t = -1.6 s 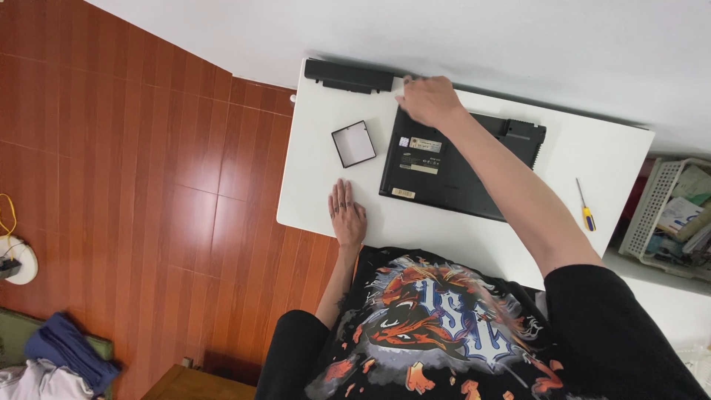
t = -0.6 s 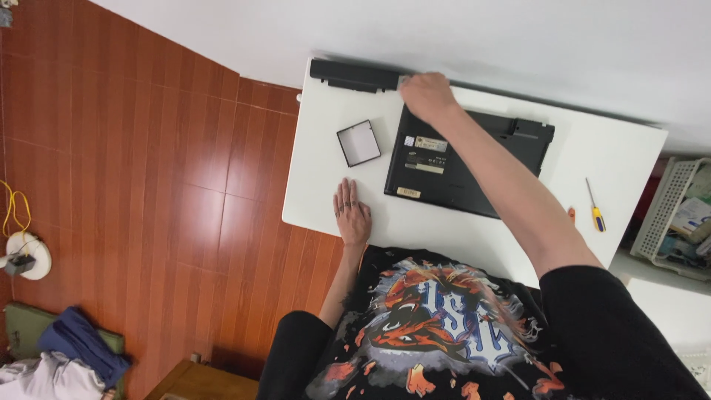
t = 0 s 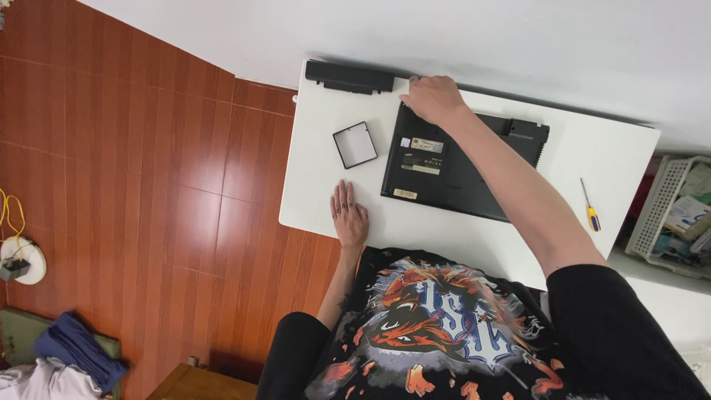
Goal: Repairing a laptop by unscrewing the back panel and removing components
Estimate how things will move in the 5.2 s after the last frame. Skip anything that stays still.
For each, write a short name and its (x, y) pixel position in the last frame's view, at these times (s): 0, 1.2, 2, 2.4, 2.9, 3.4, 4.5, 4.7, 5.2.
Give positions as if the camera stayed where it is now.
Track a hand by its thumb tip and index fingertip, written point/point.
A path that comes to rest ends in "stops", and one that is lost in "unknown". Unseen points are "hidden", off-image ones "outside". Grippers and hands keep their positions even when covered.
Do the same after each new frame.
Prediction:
red and yellow screwdriver: hidden hidden hidden hidden hidden hidden (446, 204) (439, 208) (468, 209)
left hand: (356, 205)/(349, 183) (358, 205)/(350, 183) (357, 205)/(350, 184) (359, 207)/(351, 184) (359, 208)/(351, 184) (359, 208)/(351, 185) (426, 195)/(426, 189) (420, 197)/(417, 196) (393, 193)/(390, 190)
right hand: (402, 96)/(421, 92) (398, 93)/(421, 105) (403, 95)/(405, 77) (407, 104)/(413, 86) (407, 103)/(418, 98) (405, 104)/(419, 103) (452, 197)/(451, 215) (443, 204)/(442, 220) (474, 205)/(468, 219)

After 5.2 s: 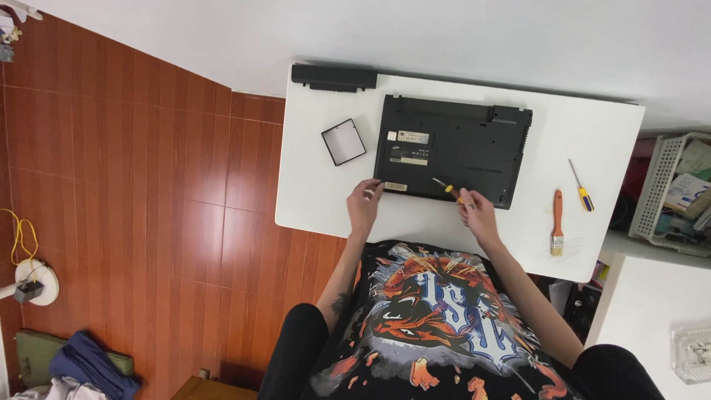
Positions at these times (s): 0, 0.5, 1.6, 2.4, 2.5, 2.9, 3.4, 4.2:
red and yellow screwdriver: (455, 193) (465, 205) (467, 209) (450, 202) (449, 203) (445, 205) (447, 193) (431, 126)
left hand: (382, 184)/(380, 182) (410, 171)/(404, 169) (355, 129)/(351, 128) (418, 189)/(422, 187) (418, 192)/(421, 190) (412, 196)/(416, 196) (416, 188)/(418, 188) (378, 177)/(373, 172)
right hand: (461, 189)/(456, 204) (473, 200)/(468, 216) (475, 206)/(469, 220) (454, 204)/(457, 198) (452, 207)/(455, 200) (450, 211)/(451, 201) (449, 196)/(451, 185) (434, 132)/(436, 122)

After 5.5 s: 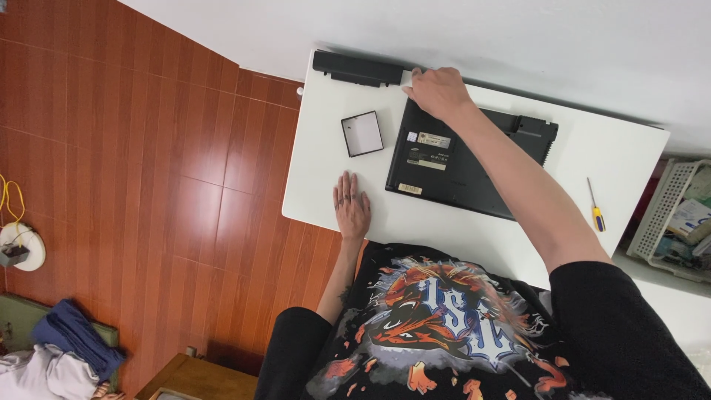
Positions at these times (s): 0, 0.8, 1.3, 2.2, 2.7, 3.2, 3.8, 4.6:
right hand: (406, 88)/(420, 73) (411, 95)/(415, 83) (414, 88)/(429, 81) (410, 96)/(413, 78) (416, 91)/(421, 75) (410, 93)/(423, 75) (417, 100)/(425, 91) (412, 97)/(412, 75)

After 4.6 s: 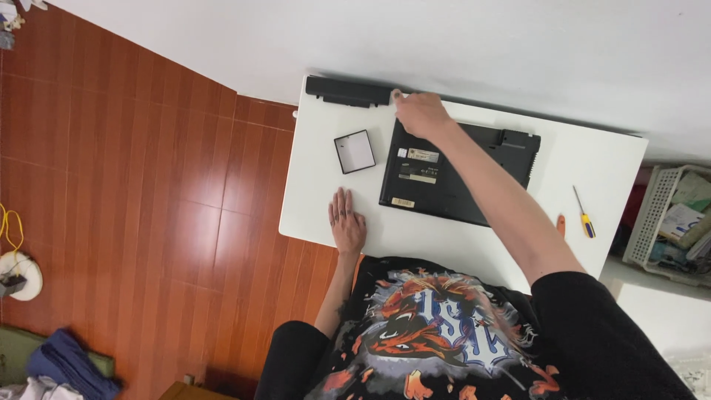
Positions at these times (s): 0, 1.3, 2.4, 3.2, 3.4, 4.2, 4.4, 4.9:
red and yellow screwdriver: hidden (441, 176) (490, 265) (508, 262) (496, 265) (582, 251) stops
paintbrush with orange handle: (561, 227) (561, 227) (561, 227) (561, 227) (561, 227) (561, 227) (556, 242) (565, 220)
left hand: (356, 215)/(349, 190) (387, 193)/(383, 181) (358, 153)/(356, 154) (446, 231)/(452, 219) (471, 258)/(474, 255) (377, 208)/(382, 206) stops
right hand: (400, 115)/(399, 95) (444, 175)/(445, 182) (495, 265)/(491, 268) (505, 271)/(510, 262) (493, 271)/(497, 265) (554, 249)/(569, 250) (549, 250)/(560, 254) (569, 210)/(558, 216)

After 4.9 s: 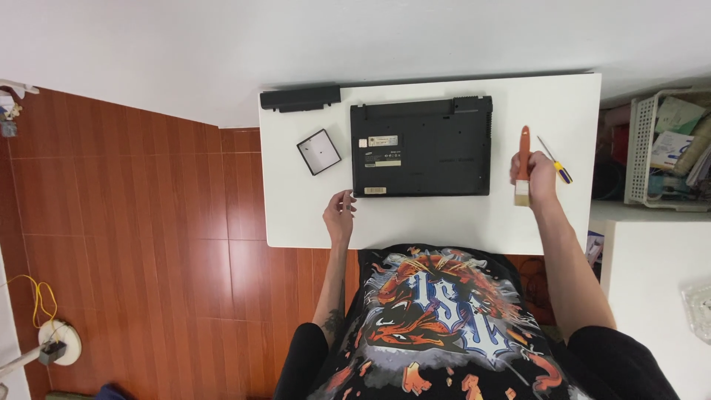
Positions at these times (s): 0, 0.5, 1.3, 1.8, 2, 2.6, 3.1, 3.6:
paintbrush with orange handle: (523, 167) (516, 153) (507, 141) (480, 128) (501, 107) (471, 117) (453, 98) (416, 89)
right hand: (528, 157)/(519, 165) (525, 125)/(516, 137) (497, 138)/(495, 138) (481, 122)/(477, 126) (498, 103)/(500, 103) (467, 110)/(469, 134) (449, 90)/(452, 110) (413, 79)/(419, 90)

